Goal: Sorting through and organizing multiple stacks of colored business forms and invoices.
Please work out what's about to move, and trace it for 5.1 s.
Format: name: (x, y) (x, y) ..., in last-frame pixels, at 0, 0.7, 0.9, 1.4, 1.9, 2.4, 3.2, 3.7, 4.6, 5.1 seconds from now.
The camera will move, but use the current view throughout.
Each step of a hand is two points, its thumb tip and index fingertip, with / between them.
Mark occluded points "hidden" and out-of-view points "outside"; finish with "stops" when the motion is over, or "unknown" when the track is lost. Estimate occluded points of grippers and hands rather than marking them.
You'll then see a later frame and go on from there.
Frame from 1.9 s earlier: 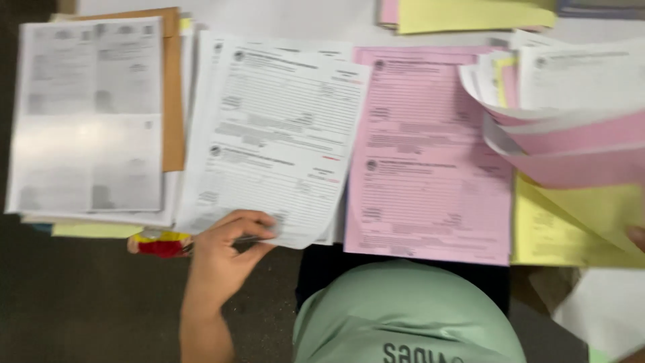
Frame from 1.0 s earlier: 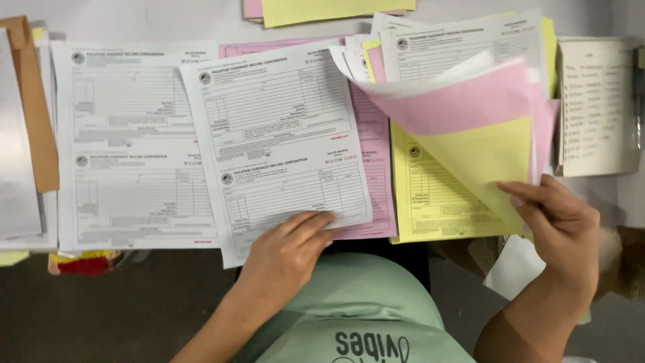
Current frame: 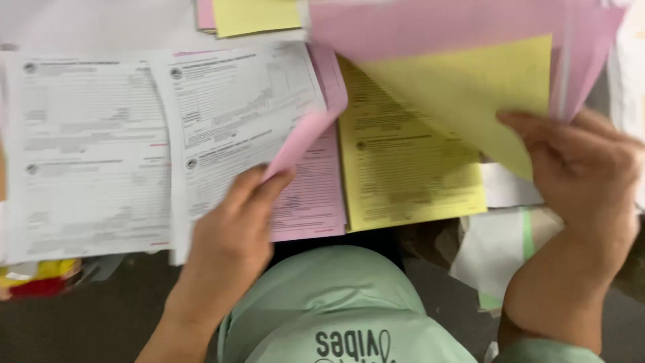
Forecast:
thick bundle of white, pink and yellow forms: (474, 61) (389, 101) (388, 108) (406, 56) (310, 60) (340, 85) (324, 100) (355, 116) (347, 129) (375, 126)
white invoice sheet: (242, 141) (347, 151) (342, 154) (389, 97) hidden hidden hidden hidden hidden hidden
left hand: (258, 207)/(280, 166) (403, 208)/(406, 203) (408, 206)/(403, 202) (425, 217)/(434, 172) (160, 91)/(8, 44) (219, 149)/(132, 121) (221, 120)/(196, 74) (180, 180)/(118, 157) (231, 194)/(188, 155) (217, 188)/(178, 156)
right hand: (527, 127)/(513, 119) (443, 187)/(422, 168) (434, 214)/(419, 180) (535, 96)/(500, 88) (506, 99)/(520, 80) (448, 126)/(457, 124) (397, 117)/(401, 98) (450, 132)/(467, 112) (414, 160)/(432, 140) (420, 152)/(431, 142)

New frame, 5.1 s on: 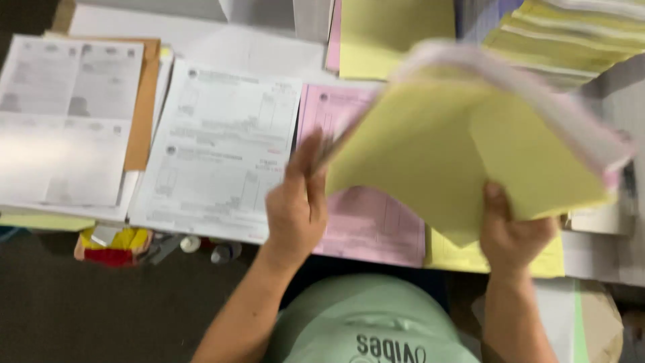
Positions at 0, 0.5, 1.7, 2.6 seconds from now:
thick bundle of white, pink and yellow forms: (469, 146) (441, 116) (452, 141) (473, 68)
left hand: (323, 169)/(309, 133) (323, 138)/(317, 102) (391, 142)/(363, 137) (358, 124)/(356, 113)
right hand: (492, 182)/(504, 175) (505, 175)/(510, 161) (498, 140)/(496, 118) (469, 155)/(496, 140)

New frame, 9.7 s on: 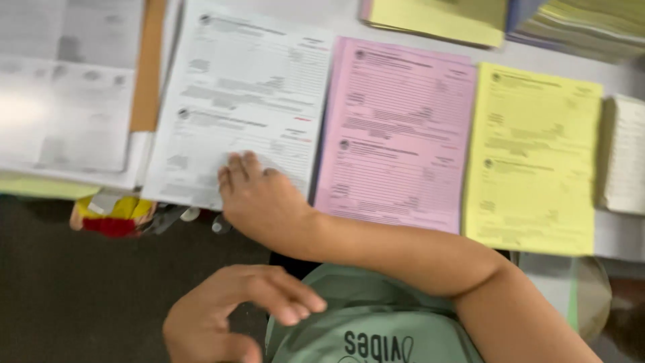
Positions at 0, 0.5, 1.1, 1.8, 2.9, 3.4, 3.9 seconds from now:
white invoice sheet: (242, 111) (246, 122) (388, 144) (390, 110) (512, 154) (521, 124) hidden
pink invoice sheet: (395, 136) (395, 136) (395, 136) (377, 150) (442, 106) (501, 138) hidden
yellow invoice sheet: (532, 156) (532, 156) (532, 156) (532, 156) (532, 156) (511, 173) outside
white invoice sheet: hidden hidden (245, 112) (239, 92) (345, 138) (353, 127) (420, 91)
pink invoice sheet: hidden hidden hidden (363, 196) (363, 196) (382, 181) (549, 77)
left hand: (250, 357)/(288, 317) (189, 293)/(210, 274) (244, 204)/(246, 193) (197, 169)/(188, 161) (354, 229)/(353, 218) (355, 211)/(343, 204) (436, 189)/(479, 160)
right hand: (240, 204)/(234, 174) (224, 199)/(235, 190) (395, 250)/(408, 219) (415, 174)/(414, 156) (500, 240)/(505, 234) (525, 218)/(528, 212) outside

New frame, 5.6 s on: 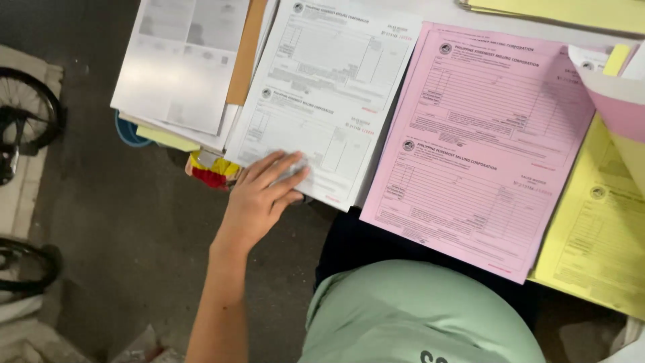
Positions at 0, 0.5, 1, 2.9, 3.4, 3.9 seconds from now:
thin bundle of white, pink and yellow forms: hidden hidden outside outside (639, 175) outside
white invoice sheet: (322, 101) (322, 99) (345, 86) hidden hidden hidden
white invoice sheet: hidden hidden (273, 107) (273, 107) (300, 101) (310, 98)
left hand: (309, 203)/(310, 172) (285, 187)/(275, 181) (350, 190)/(371, 169) (348, 186)/(341, 161) unknown

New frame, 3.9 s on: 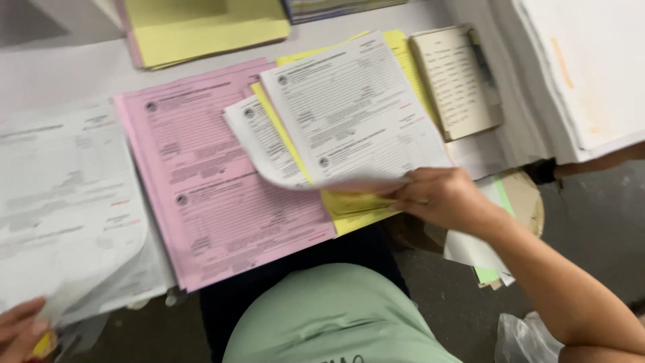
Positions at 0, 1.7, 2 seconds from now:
thin bundle of white, pink and yellow forms: (343, 121) (348, 54) (186, 164)
white invoice sheet: (61, 212) (90, 240) (51, 308)
left hand: (48, 318)/(42, 302) (255, 266)/(256, 249) (242, 261)/(241, 248)
right hand: (400, 206)/(404, 202) (405, 162)/(385, 143) (273, 216)/(238, 209)

